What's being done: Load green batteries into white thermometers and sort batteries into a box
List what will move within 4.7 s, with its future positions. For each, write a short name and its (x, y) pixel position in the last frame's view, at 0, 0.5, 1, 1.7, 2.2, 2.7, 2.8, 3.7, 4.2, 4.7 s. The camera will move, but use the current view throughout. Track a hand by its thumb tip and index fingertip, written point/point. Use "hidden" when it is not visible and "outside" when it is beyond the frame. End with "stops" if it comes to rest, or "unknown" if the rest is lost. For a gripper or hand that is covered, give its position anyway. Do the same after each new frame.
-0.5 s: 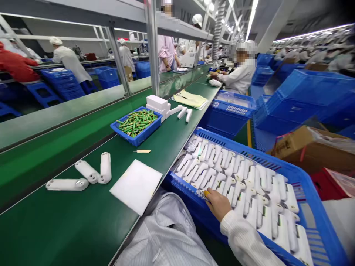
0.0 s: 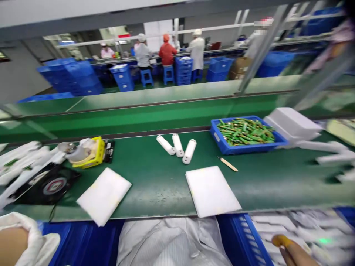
white thermometer: hidden hidden (93, 202) (136, 135) (136, 134) (140, 134) (140, 134) (133, 132) (141, 122) (140, 127)

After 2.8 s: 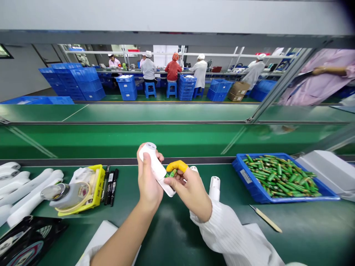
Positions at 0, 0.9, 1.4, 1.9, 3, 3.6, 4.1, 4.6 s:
white thermometer: (156, 169) (147, 166) (161, 157) (159, 162) (109, 144) stops
white thermometer: (186, 184) (186, 184) (186, 184) (186, 184) (189, 191) (149, 163) (131, 183) (143, 172)
green battery: (172, 174) (160, 181) hidden hidden hidden hidden hidden hidden
green battery: hidden hidden hidden hidden hidden hidden (163, 190) (163, 183)
left hand: (144, 151)/(154, 151) (129, 149)/(141, 147) (160, 156)/(163, 142) (156, 155)/(165, 148) (186, 187)/(190, 183) (151, 142)/(162, 138) (145, 146)/(161, 162) (139, 147)/(156, 154)
right hand: (163, 178)/(166, 172) (154, 195)/(157, 172) (177, 172)/(169, 164) (220, 147)/(211, 145) unknown

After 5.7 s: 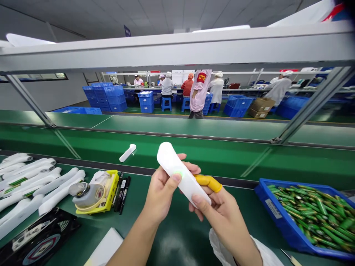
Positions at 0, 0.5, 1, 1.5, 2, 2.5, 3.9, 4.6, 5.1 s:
white thermometer: hidden hidden (201, 169) (185, 155) (209, 155) stops
white thermometer: (212, 206) (212, 206) (212, 206) (212, 206) (211, 218) (177, 179) (168, 175) (174, 176) (179, 175)
green battery: hidden hidden hidden hidden hidden hidden (221, 164) (188, 190) (177, 195)
green battery: hidden hidden hidden hidden hidden hidden (239, 172) (203, 197) (190, 203)
left hand: (179, 170)/(182, 157) (189, 182)/(193, 161) (182, 165)/(182, 162) (174, 161)/(173, 153) (208, 219)/(213, 216) (176, 164)/(174, 158) (163, 159)/(173, 150) (163, 161)/(173, 159) (163, 163)/(177, 177)
right hand: (193, 190)/(188, 182) (197, 183)/(186, 190) (286, 183)/(285, 185) (274, 191)/(275, 188) (284, 184)/(288, 188) (275, 194)/(276, 191) (226, 172)/(227, 169) (186, 193)/(190, 199) (172, 200)/(179, 202)

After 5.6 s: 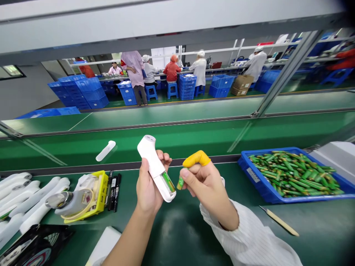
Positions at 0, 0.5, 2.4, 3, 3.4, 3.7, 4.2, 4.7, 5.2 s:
white thermometer: (156, 168) (152, 164) (157, 154) (145, 147) stops
white thermometer: (222, 182) (222, 182) (222, 182) (222, 182) (223, 200) (207, 175) (165, 177) (148, 174) (144, 178)
green battery: hidden hidden hidden hidden hidden hidden (193, 179) (170, 185) (161, 190)
green battery: hidden hidden hidden hidden hidden hidden hidden (184, 186) (174, 190)
left hand: (146, 155)/(160, 157) (140, 155)/(154, 154) (164, 155)/(165, 150) (197, 168)/(197, 161) (207, 201)/(210, 200) (197, 159)/(189, 148) (149, 147)/(157, 147) (128, 150)/(141, 150) (127, 151)/(144, 152)
right hand: (179, 168)/(184, 170) (177, 184)/(175, 178) (263, 157)/(270, 158) (257, 162)/(254, 158) (260, 161)/(257, 158) (269, 151)/(262, 148) (199, 174)/(203, 170) (166, 189)/(165, 185) (160, 198)/(166, 192)

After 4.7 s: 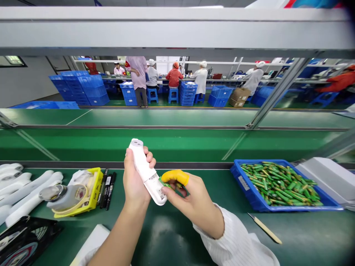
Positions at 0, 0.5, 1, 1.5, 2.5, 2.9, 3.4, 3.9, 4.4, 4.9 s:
white thermometer: (147, 171) (145, 172) (152, 171) (152, 168) (168, 169) (176, 161) (179, 157) (190, 155) (161, 176) (161, 176)
white foam pad with yellow marks: (94, 244) (94, 244) (94, 244) (94, 244) (94, 244) (94, 244) (94, 244) (94, 244) outside outside
green battery: (165, 184) (158, 188) (166, 184) (169, 178) hidden hidden hidden hidden hidden hidden
green battery: (179, 185) (169, 189) (178, 181) (166, 180) hidden hidden hidden hidden hidden hidden
left hand: (129, 148)/(141, 149) (129, 148)/(145, 151) (135, 147)/(147, 148) (136, 148)/(145, 149) (155, 170)/(166, 155) (162, 164)/(170, 146) (160, 160)/(169, 142) (125, 185)/(131, 166) (95, 265)/(91, 253) outside/(95, 261)
right hand: (162, 187)/(161, 184) (155, 196)/(161, 190) (182, 168)/(178, 168) (154, 191)/(156, 170) (176, 177)/(171, 187) (177, 169)/(182, 183) (171, 171)/(170, 176) (191, 157)/(195, 161) (137, 209)/(138, 209) (116, 246)/(118, 240)

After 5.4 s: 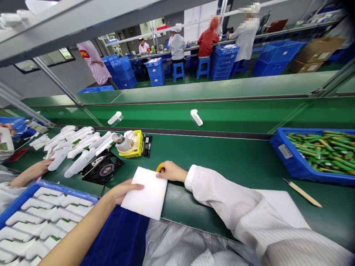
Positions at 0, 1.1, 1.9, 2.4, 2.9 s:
white foam pad with yellow marks: (145, 192) (156, 200) (154, 197) (154, 197) hidden
white foam pad: (282, 208) (282, 208) (282, 208) (282, 208) (270, 224)
yellow tray holding a bottle: (130, 144) (130, 144) (135, 143) (143, 140) (143, 140)
left hand: (145, 187)/(147, 183) (168, 199)/(166, 175) (98, 167)/(96, 163) unknown
right hand: (157, 176)/(157, 174) (162, 173)/(163, 168) (143, 152)/(141, 144) (192, 146)/(184, 134) (249, 200)/(251, 190)

